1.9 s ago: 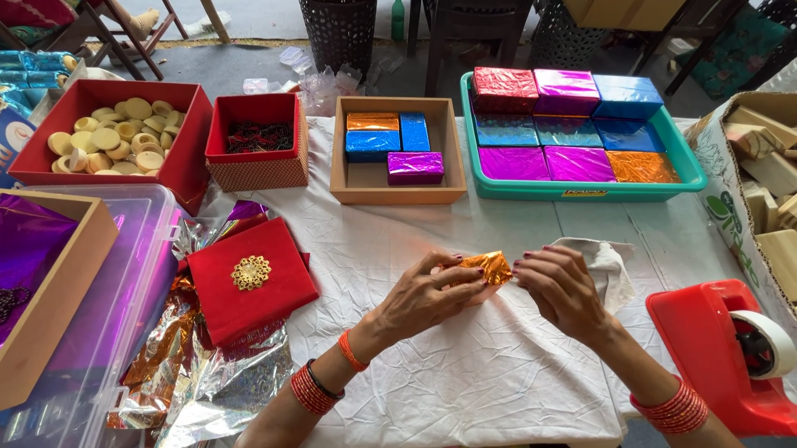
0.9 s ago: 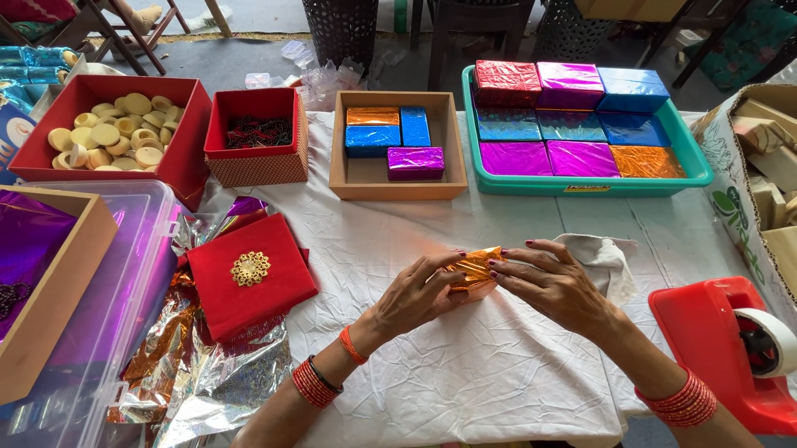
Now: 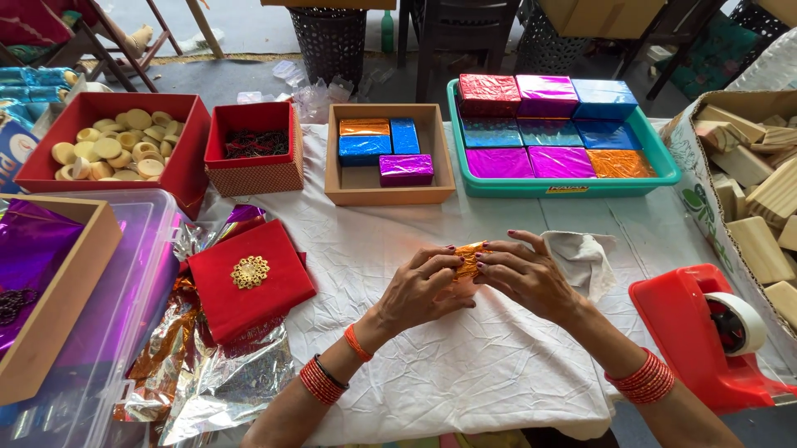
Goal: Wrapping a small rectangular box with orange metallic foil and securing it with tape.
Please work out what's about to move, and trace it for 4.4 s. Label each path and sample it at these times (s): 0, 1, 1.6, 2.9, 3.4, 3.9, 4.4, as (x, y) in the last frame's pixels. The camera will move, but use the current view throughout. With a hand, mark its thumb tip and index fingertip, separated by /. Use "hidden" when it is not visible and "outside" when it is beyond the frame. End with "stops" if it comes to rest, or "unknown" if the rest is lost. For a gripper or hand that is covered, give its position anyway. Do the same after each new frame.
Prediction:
piece of clear tape: hidden hidden (796, 389) (791, 392) (786, 407) hidden hidden
left hand: (472, 304)/(452, 280) (467, 277)/(461, 267) (469, 281)/(476, 268) stops
right hand: (482, 284)/(478, 270) (532, 267)/(533, 245) outside outside/(791, 396) (793, 406)/(767, 408) (770, 409)/(760, 415) (715, 421)/(706, 414)

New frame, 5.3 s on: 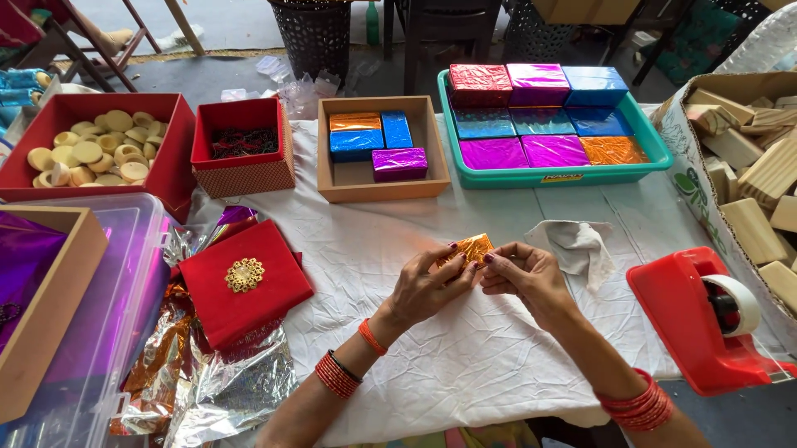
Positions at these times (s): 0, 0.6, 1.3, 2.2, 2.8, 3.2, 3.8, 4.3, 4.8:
left hand: (467, 275)/(474, 270) (467, 275)/(472, 273) (467, 273)/(470, 273) (467, 272)/(472, 272) (466, 275)/(473, 264) (470, 276)/(474, 264) (470, 283)/(475, 263) (471, 283)/(474, 261) (470, 282)/(485, 257)
right hand: (497, 256)/(491, 255) (493, 255)/(492, 255) (488, 250)/(491, 251) (491, 251)/(496, 252) (490, 254)/(494, 255) (495, 263)/(499, 262) (493, 268)/(504, 267) (488, 268)/(496, 264) (487, 267)/(493, 267)

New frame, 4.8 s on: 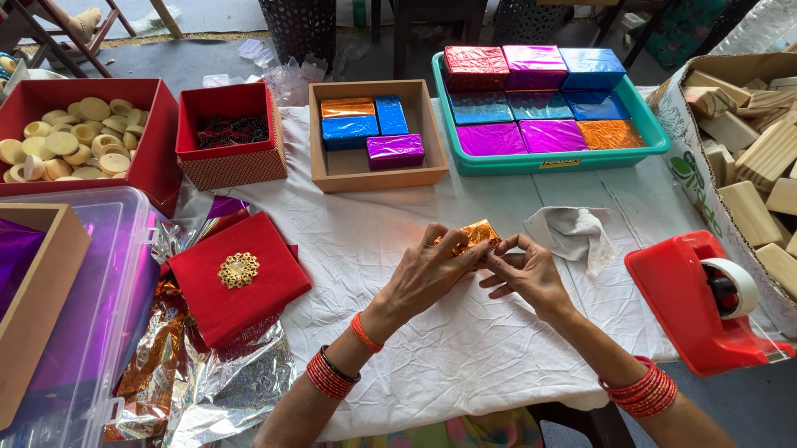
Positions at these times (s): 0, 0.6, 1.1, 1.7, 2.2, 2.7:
orange foil-wrapped box: (474, 240) (478, 240) (479, 243) (469, 252) (474, 246) (476, 273)
left hand: (475, 271)/(491, 245) (481, 270)/(491, 242) (485, 277)/(492, 247) (468, 296)/(468, 279) unknown
right hand: (492, 255)/(497, 255) (492, 270)/(504, 263) (485, 267)/(516, 218) (473, 281)/(467, 246) (484, 266)/(485, 242) (499, 304)/(481, 285)

